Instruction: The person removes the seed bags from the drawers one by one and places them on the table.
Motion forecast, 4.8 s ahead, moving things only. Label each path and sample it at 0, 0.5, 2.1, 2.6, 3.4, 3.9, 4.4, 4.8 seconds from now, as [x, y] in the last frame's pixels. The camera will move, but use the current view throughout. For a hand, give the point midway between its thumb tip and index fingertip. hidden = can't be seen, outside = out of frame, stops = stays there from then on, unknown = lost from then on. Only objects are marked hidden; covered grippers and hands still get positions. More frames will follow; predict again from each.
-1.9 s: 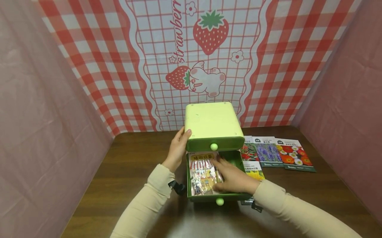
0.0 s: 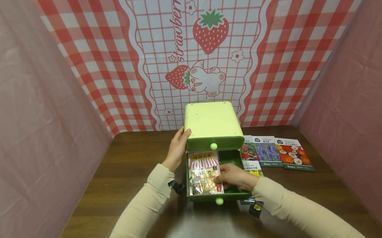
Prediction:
pink illustrated seed packet: [205, 173] [208, 172] [245, 179] [262, 175] [282, 170] [280, 177] [279, 179] [279, 180]
right hand: [217, 179] [220, 174] [256, 180] unknown

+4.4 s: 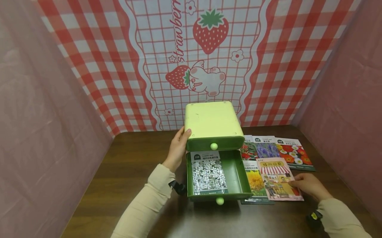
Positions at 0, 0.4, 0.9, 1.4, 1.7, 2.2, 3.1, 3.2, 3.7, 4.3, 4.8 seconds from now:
right hand: [293, 183] [295, 185] [295, 184] [292, 162] [277, 152] [239, 153] [217, 165] [217, 167] [215, 172] [213, 173] [214, 167]

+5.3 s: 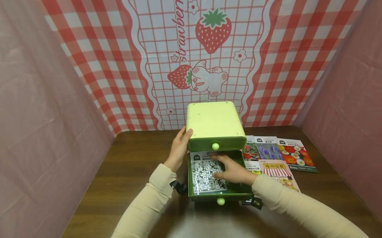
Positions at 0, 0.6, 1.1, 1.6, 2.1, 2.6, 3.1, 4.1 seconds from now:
right hand: [215, 165] [215, 162] [221, 160] [220, 158] [222, 154] [224, 156] [221, 166] [228, 167]

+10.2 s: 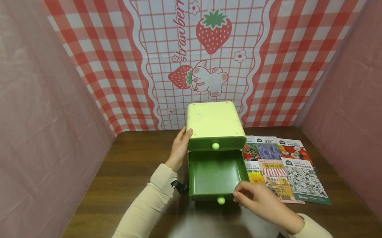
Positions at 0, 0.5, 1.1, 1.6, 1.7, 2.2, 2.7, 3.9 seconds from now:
green drawer with round knob: [220, 177] [220, 177] [220, 177] [220, 175] [220, 175] [219, 169] [217, 164] [215, 156]
right hand: [236, 195] [228, 205] [222, 204] [220, 198] [220, 196] [219, 184] [218, 172] [215, 158]

